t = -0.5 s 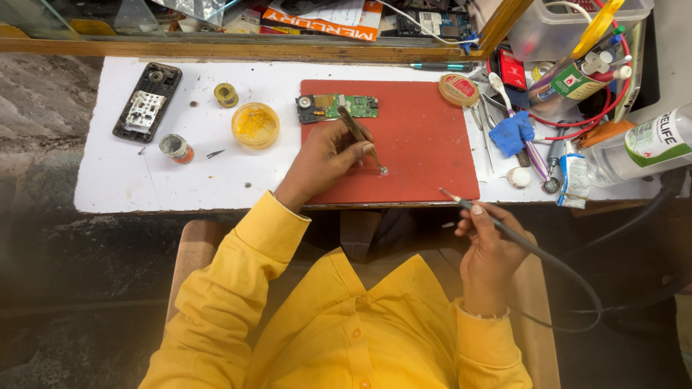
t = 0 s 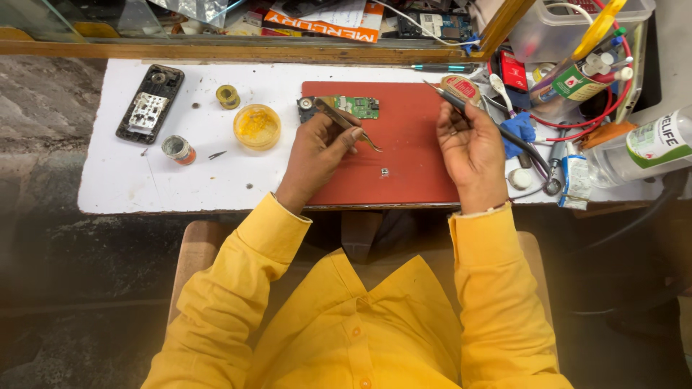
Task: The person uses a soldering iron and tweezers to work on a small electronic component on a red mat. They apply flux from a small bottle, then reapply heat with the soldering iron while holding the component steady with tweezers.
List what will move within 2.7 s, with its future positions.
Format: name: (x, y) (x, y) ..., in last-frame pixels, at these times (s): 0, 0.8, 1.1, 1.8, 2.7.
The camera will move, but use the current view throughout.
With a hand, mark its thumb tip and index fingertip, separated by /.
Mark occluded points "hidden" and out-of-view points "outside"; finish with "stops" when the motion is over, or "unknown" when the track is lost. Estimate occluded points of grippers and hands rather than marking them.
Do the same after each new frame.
black soldering iron: (474, 112) (452, 119) (452, 122) (445, 120) (445, 120)
metal tweezers: (345, 122) (347, 126) (346, 128) (272, 79) (264, 78)
white and purple toothbrush: (519, 126) (519, 126) (519, 126) (519, 126) (596, 145)
blue cloth: (517, 132) (517, 132) (517, 132) (515, 134) (567, 173)
left hand: (357, 132)/(356, 125) (359, 134)/(357, 133) (362, 133)/(355, 137) (285, 82)/(261, 75) (374, 171)/(365, 170)
right hand: (470, 99)/(458, 89) (464, 147)/(457, 143) (458, 150)/(468, 141) (511, 128)/(521, 119) (645, 130)/(641, 123)

